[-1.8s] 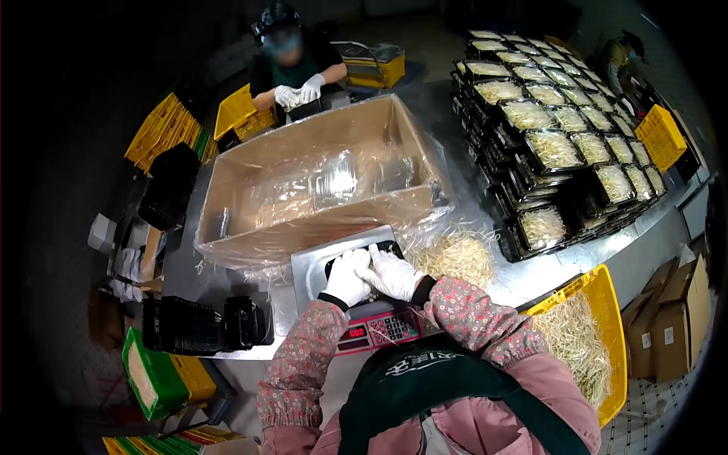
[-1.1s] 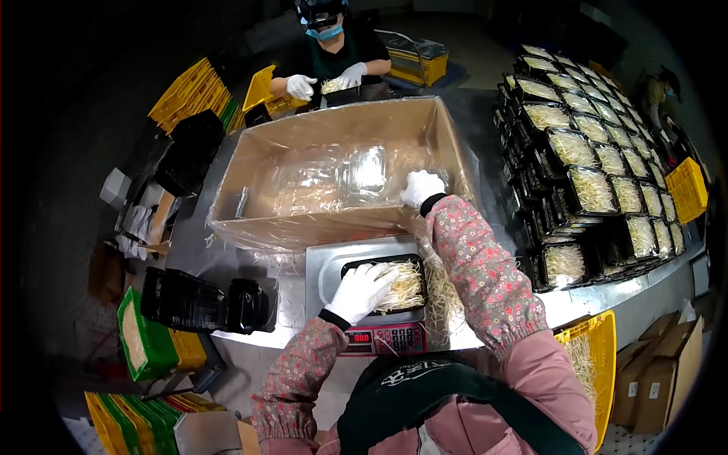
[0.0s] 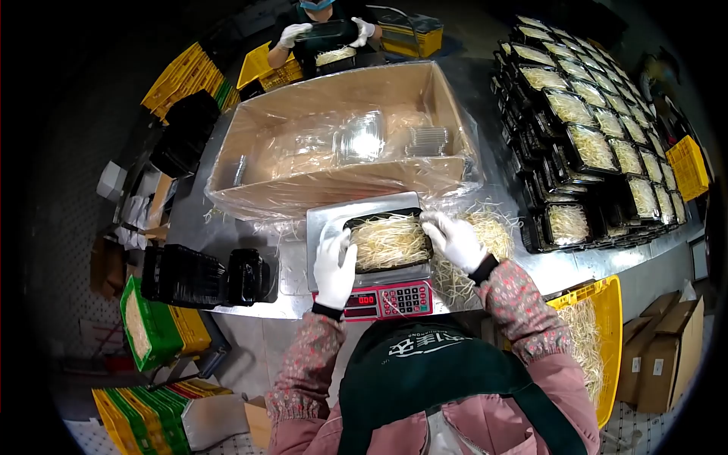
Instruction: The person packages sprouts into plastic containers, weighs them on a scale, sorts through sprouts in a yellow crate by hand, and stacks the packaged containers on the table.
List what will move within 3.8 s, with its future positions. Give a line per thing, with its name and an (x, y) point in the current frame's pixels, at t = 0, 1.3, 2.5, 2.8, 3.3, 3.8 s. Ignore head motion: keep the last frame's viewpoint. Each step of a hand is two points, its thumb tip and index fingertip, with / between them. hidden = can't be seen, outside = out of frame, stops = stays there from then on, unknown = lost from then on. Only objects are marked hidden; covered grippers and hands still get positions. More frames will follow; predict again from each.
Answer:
black plastic tray of sprouts: (388, 241) (385, 235) (384, 235) (382, 229) (376, 229) (447, 250)
clear plastic lid: (388, 238) (385, 232) (384, 232) (382, 228) (376, 226) (448, 249)
left hand: (353, 250)/(348, 234) (349, 213)/(350, 208) (351, 261)/(349, 261) (348, 252)/(346, 254) (383, 249)/(397, 254) (364, 245)/(362, 240)
right hand: (426, 227)/(426, 218) (413, 209)/(415, 210) (426, 249)/(431, 245) (419, 244)/(426, 239) (347, 225)/(352, 197) (469, 236)/(463, 232)

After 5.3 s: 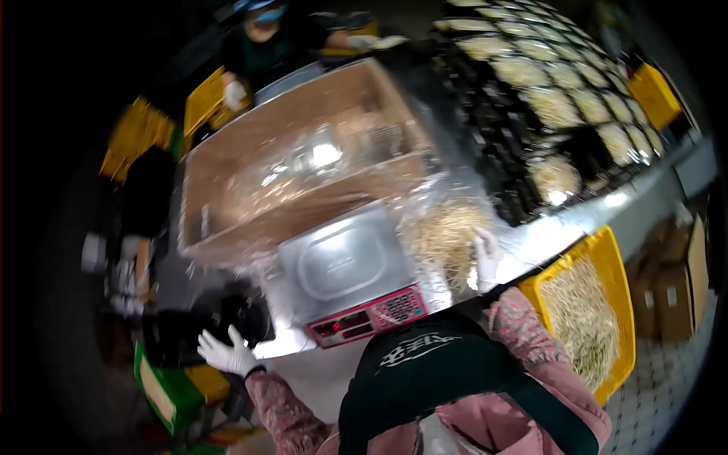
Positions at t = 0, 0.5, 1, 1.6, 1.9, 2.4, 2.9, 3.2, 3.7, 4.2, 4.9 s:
black plastic tray: (245, 318) (244, 319) (378, 195) (472, 200) stops
left hand: (227, 328)/(205, 331) (253, 333)/(250, 333) (379, 240)/(376, 230) (475, 217)/(479, 197) (592, 322)/(593, 301) (598, 335)/(593, 347) (594, 317)/(585, 319) (588, 328)/(583, 314) (603, 349)/(594, 356) (584, 289)/(574, 293) (562, 280)/(553, 277)
right hand: (475, 239)/(475, 229) (453, 246)/(451, 236) (457, 287)/(453, 279) (611, 378)/(618, 377) (611, 356)/(612, 366) (599, 351)/(607, 346) (601, 338)/(613, 332) (615, 361)/(618, 362) (598, 365)/(611, 357) (630, 365)/(637, 362) (581, 338)/(588, 331)

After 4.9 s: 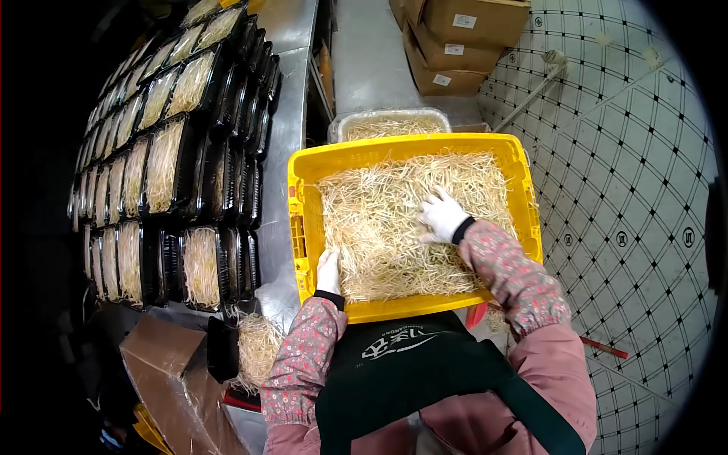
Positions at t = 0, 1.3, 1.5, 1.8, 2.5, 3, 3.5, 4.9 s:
left hand: (337, 248)/(335, 247) (352, 258)/(340, 244) (349, 255)/(338, 242) (356, 242)/(346, 228) (361, 230)/(358, 223) (350, 230)/(359, 223) (349, 211)/(326, 191) (361, 285)/(355, 254)
right hand: (422, 241)/(422, 221) (386, 214)/(383, 192) (398, 219)/(389, 203) (402, 208)/(400, 181) (378, 235)/(381, 201) (360, 236)/(363, 213) (361, 191)/(360, 164) (419, 230)/(410, 220)

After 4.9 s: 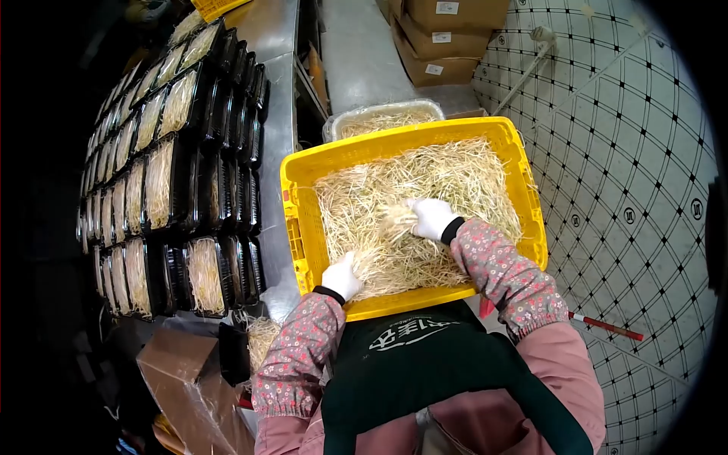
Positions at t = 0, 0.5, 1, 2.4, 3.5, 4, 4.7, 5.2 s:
black plastic tray: (233, 353) (233, 353) (233, 353) (233, 353) (229, 372) (264, 441) (269, 450) outside
handful of pale sprouts: hidden hidden hidden (380, 221) (302, 300) (264, 453) stops
left hand: (362, 282)/(354, 251) (374, 290)/(361, 235) (389, 260)/(386, 209) (220, 380)/(208, 384) (229, 400)/(218, 402) outside/(247, 450) (272, 454)/outside outside
right hand: (415, 222)/(406, 213) (400, 244)/(387, 193) (422, 228)/(413, 208) (387, 249)/(374, 203) (330, 308)/(293, 269) (265, 450)/(252, 452) (274, 440)/(248, 440) (234, 428)/(234, 423)

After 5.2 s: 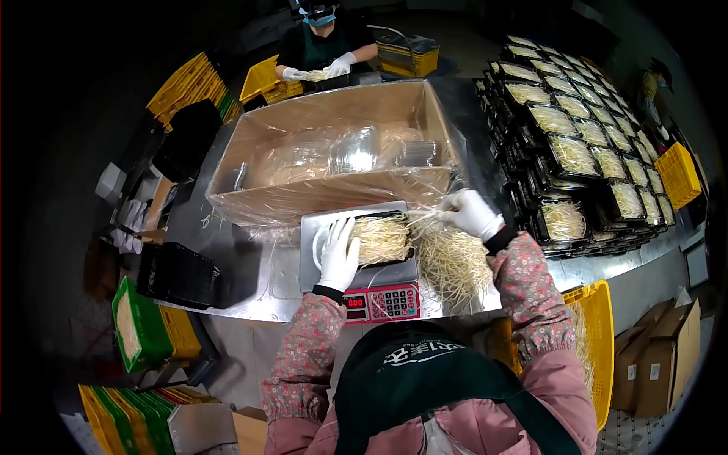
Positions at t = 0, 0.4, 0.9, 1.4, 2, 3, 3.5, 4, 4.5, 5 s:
handful of pale sprouts: (380, 240) (369, 240) (365, 241) (381, 236) (373, 239) (379, 228) (383, 230) (368, 238) (371, 241) (376, 246)
clear plastic lid: hidden hidden hidden hidden hidden (415, 146) (385, 136) (350, 223) (371, 237) (375, 244)
left hand: (356, 241)/(352, 219) (283, 239)/(285, 226) (330, 262)/(305, 234) (386, 251)/(374, 217) (332, 241)/(326, 219) (384, 236)/(379, 217) (389, 237)/(380, 220) (280, 198)/(310, 194) (329, 226)/(326, 222) (337, 238)/(339, 224)
right hand: (439, 216)/(439, 215) (477, 230)/(479, 229) (387, 251)/(375, 219) (406, 241)/(407, 235) (468, 225)/(469, 216) (405, 143)/(406, 133) (402, 132)/(397, 128) (406, 246)/(385, 240) (396, 215)/(395, 201) (397, 214)/(398, 216)

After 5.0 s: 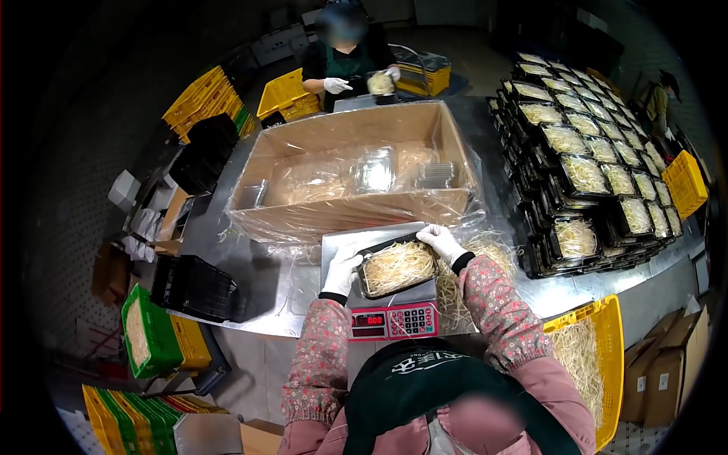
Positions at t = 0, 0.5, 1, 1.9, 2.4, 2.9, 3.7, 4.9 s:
black plastic tray: (396, 266) (399, 273) (390, 264) (383, 251) (416, 273) (592, 229) (583, 228) (583, 228)
handful of pale sprouts: (397, 266) (400, 273) (391, 264) (383, 252) (417, 274) (592, 228) (584, 228) (584, 228)
clear plastic lid: (396, 264) (399, 271) (390, 262) (383, 249) (416, 272) (594, 228) (585, 227) (585, 227)
stack of black plastic trays: (199, 288) (199, 288) (199, 288) (199, 288) (199, 288) (197, 287) (193, 285) (230, 283)
left hand: (359, 258)/(360, 244) (364, 271)/(365, 267) (355, 256)/(352, 250) (373, 268)/(388, 277) (373, 273)/(378, 280) (428, 268)/(419, 246) (201, 283)/(165, 273) (219, 297)/(214, 297)
right hand: (417, 235)/(418, 237) (419, 239)/(420, 241) (418, 231)/(421, 238) (357, 245)/(362, 220) (431, 262)/(428, 261) (595, 239)/(601, 247) (492, 256)/(492, 248) (423, 273)/(420, 267)

